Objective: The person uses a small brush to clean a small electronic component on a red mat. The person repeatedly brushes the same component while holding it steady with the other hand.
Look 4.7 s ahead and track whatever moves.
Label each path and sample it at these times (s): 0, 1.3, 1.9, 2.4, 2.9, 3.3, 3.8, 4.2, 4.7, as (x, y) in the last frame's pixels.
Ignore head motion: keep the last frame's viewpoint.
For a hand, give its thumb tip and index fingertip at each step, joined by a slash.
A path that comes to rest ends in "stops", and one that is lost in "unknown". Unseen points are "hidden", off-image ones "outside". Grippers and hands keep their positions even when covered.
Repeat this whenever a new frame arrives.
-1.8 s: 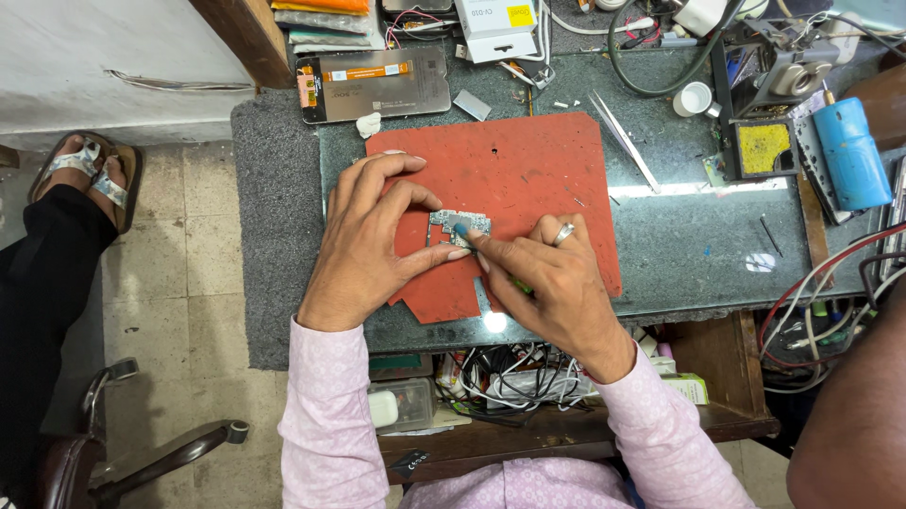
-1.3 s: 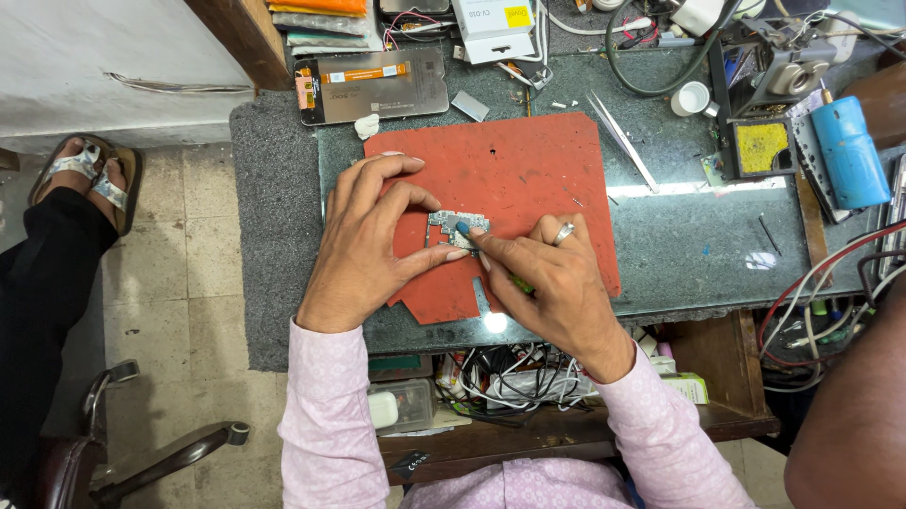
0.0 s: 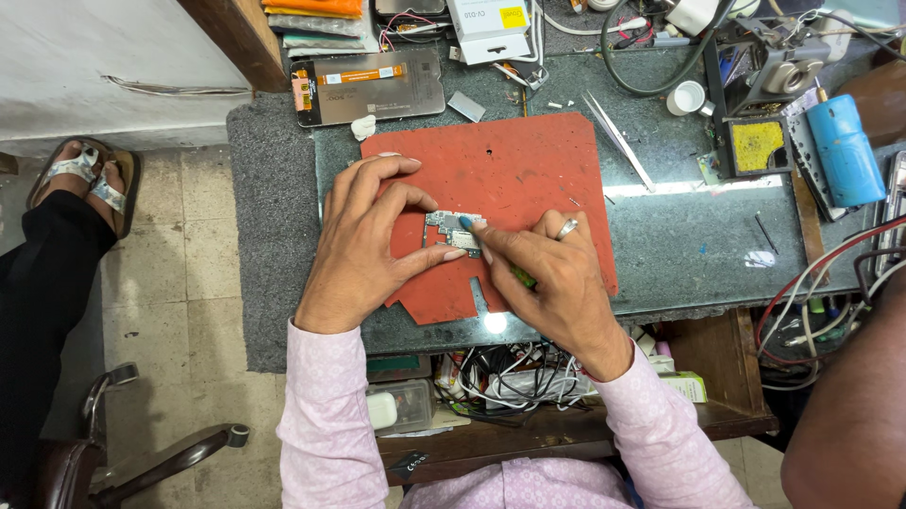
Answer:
small green brush with blue head: (466, 222) (453, 223) (446, 223) (444, 226) (448, 216) (443, 225) (452, 213) (447, 224) (455, 219)
right hand: (487, 259)/(476, 230) (479, 261)/(460, 227) (478, 256)/(459, 223) (479, 258)/(456, 224) (477, 254)/(456, 222) (475, 258)/(453, 223) (482, 250)/(461, 215) (477, 257)/(459, 224) (482, 253)/(466, 221)

